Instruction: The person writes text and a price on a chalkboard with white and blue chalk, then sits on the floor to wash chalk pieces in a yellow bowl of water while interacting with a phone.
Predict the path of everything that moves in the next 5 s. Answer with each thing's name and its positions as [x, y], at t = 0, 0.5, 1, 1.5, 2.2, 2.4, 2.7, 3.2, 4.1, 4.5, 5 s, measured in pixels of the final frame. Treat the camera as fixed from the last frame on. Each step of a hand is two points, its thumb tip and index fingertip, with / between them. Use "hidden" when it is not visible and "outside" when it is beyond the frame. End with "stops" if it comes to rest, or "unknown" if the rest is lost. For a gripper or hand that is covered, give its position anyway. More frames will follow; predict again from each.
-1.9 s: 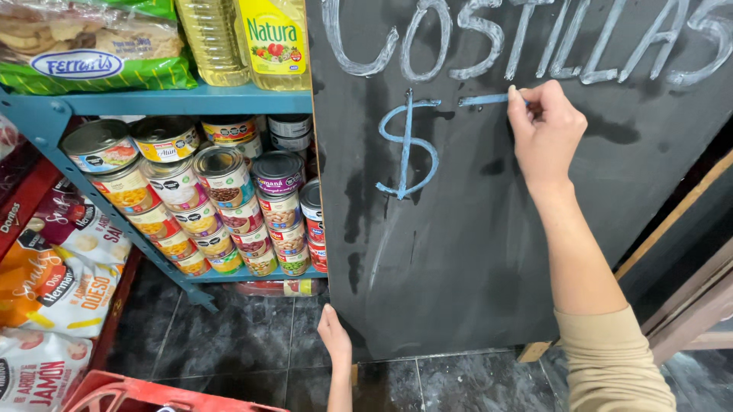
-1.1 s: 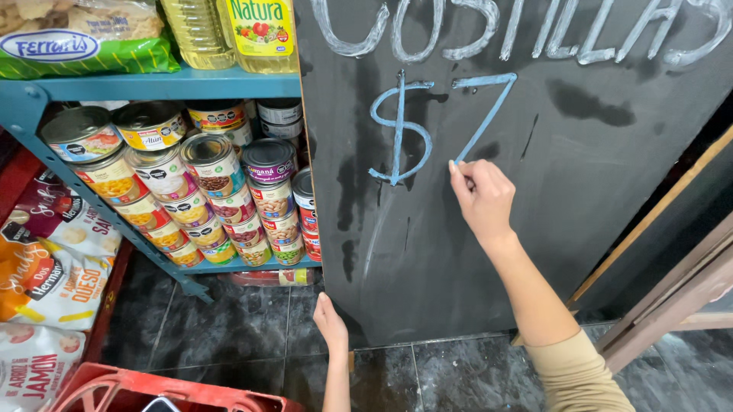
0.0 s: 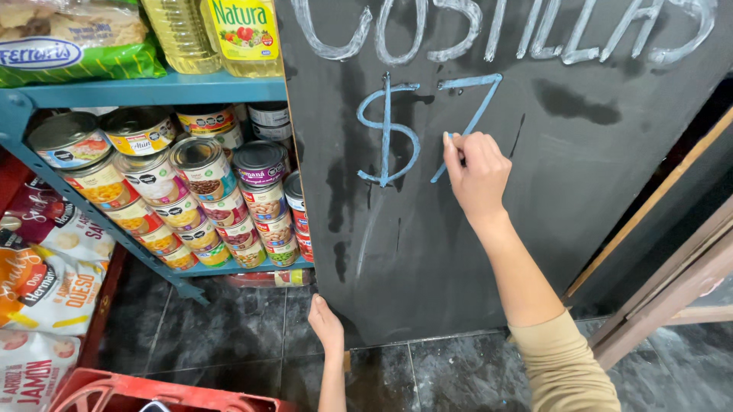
small blue chalk piece: [450, 135] [485, 128] [441, 83] [499, 75] [438, 176] [446, 142] [454, 137] [532, 99] [503, 111] [546, 91] [525, 71]
right hand: [453, 141]/[464, 167] [480, 135]/[488, 136] [443, 91]/[452, 110] [502, 79]/[509, 100] [441, 183]/[452, 201] [449, 151]/[456, 171] [458, 144]/[469, 169] [538, 110]/[541, 113] [507, 123]/[513, 142] [548, 101]/[553, 119] [528, 80]/[532, 100]

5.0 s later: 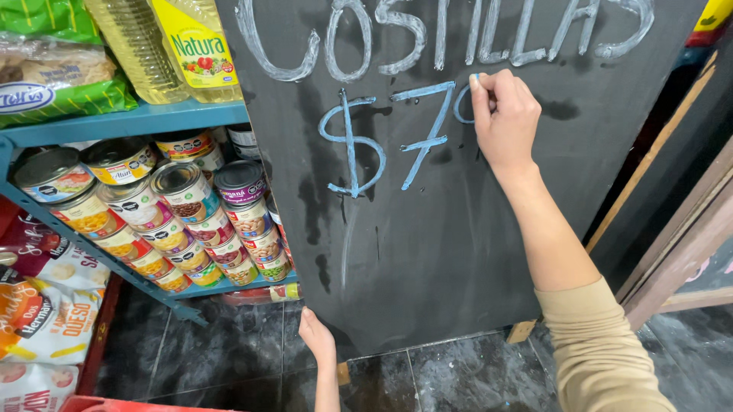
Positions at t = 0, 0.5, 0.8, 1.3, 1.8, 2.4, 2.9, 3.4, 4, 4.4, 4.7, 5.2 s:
small blue chalk piece: [476, 77] [461, 119] [482, 116] [500, 93] [481, 135] [466, 176] [523, 137] [520, 88] [527, 117] [531, 87] [511, 95] [537, 97]
left hand: [303, 312]/[319, 309] [303, 313]/[319, 310] [303, 313]/[317, 308] [303, 312]/[320, 310] [302, 313]/[318, 309] [302, 311]/[319, 311] [295, 313]/[312, 316] [297, 313]/[308, 305] [298, 313]/[311, 308] [298, 312]/[313, 308] [299, 315]/[311, 306] [296, 313]/[304, 301]
right hand: [480, 85]/[486, 103] [465, 127]/[475, 146] [487, 124]/[496, 143] [505, 104]/[511, 117] [485, 147]/[495, 161] [468, 185]/[478, 201] [525, 148]/[530, 143] [526, 95]/[529, 112] [531, 125]/[537, 142] [537, 93]/[542, 116] [515, 104]/[524, 123] [547, 103]/[547, 107]

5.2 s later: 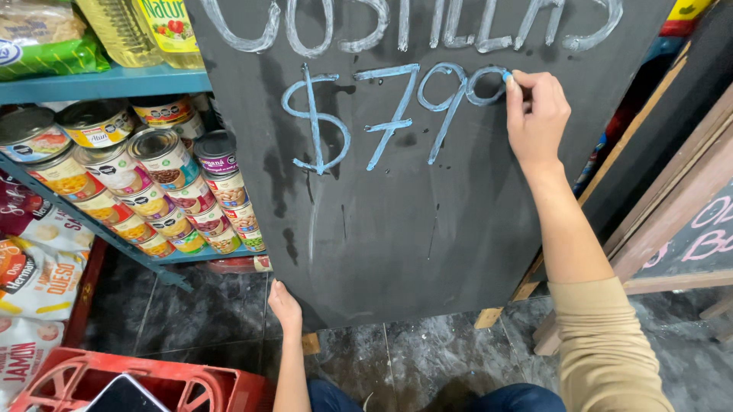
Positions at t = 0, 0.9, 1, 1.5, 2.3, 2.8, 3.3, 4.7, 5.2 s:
small blue chalk piece: [507, 77] [488, 154] [512, 142] [532, 67] [545, 62] [524, 99] [523, 75] [562, 114] [581, 71]
right hand: [516, 83]/[516, 87] [490, 162]/[492, 168] [512, 149]/[517, 146] [534, 76]/[533, 88] [547, 69]/[548, 85] [526, 105]/[530, 122] [525, 86]/[527, 98] [565, 125]/[566, 126] [581, 79]/[580, 91]

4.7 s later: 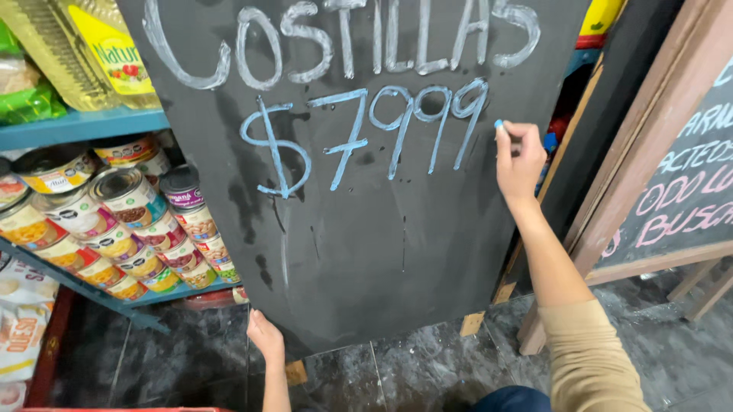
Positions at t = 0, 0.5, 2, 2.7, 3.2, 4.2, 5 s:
small blue chalk piece: [499, 124] [509, 85] [525, 92] [540, 75] [540, 80] [521, 80] [514, 81]
left hand: [250, 310]/[265, 309] [251, 308]/[263, 300] [251, 310]/[263, 302] [252, 310]/[257, 295] [254, 309]/[257, 295] [252, 309]/[265, 299] [253, 310]/[265, 299]
right hand: [503, 133]/[504, 134] [510, 92]/[511, 102] [530, 90]/[534, 99] [549, 63]/[550, 80] [547, 70]/[549, 86] [527, 72]/[530, 88] [521, 71]/[524, 87]

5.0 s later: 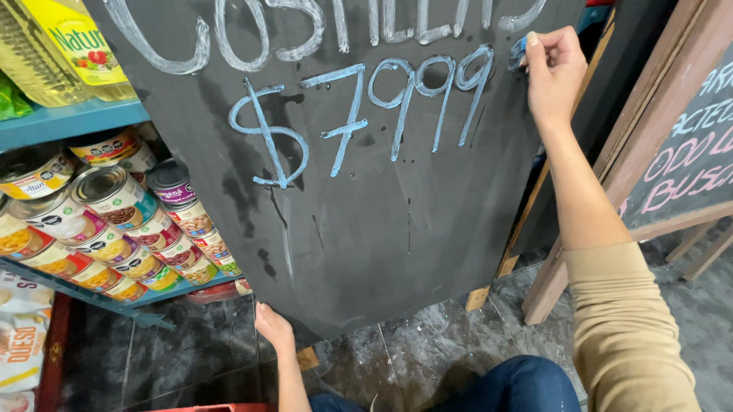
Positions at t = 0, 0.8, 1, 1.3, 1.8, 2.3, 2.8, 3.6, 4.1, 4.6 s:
small blue chalk piece: [525, 44] [529, 45] [517, 66] [545, 44] [546, 39] [546, 38] [530, 65] [537, 62] [569, 123] [522, 75]
right hand: [533, 31]/[535, 50] [534, 36]/[540, 52] [524, 59]/[527, 75] [554, 33]/[557, 52] [555, 22]/[558, 44] [555, 21]/[558, 43] [536, 57]/[541, 71] [549, 56]/[546, 76] [583, 118]/[581, 123] [526, 74]/[525, 85]

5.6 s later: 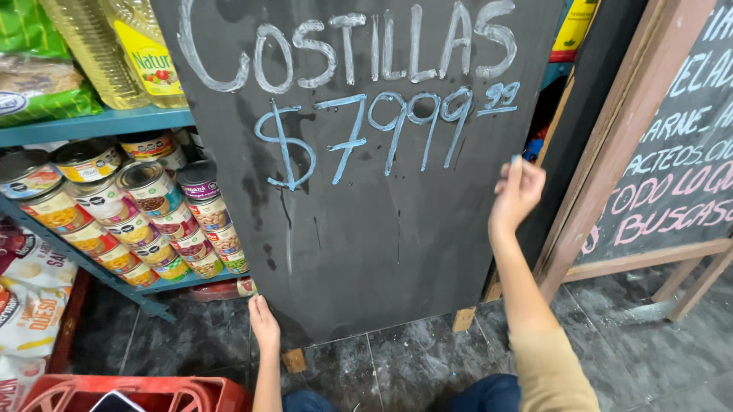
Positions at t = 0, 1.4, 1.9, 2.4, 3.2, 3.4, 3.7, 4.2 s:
small blue chalk piece: [515, 159] [432, 322] [416, 334] [412, 340] [406, 350] [407, 348] [409, 348] [372, 336]
left hand: [257, 292]/[261, 289] [391, 316]/[393, 317] [340, 303]/[338, 248] [354, 285]/[365, 230] [339, 264]/[371, 246] [317, 277]/[340, 231] [339, 294]/[357, 244] unknown
right hand: [523, 161]/[524, 167] [439, 328]/[434, 323] [422, 334]/[412, 322] unknown

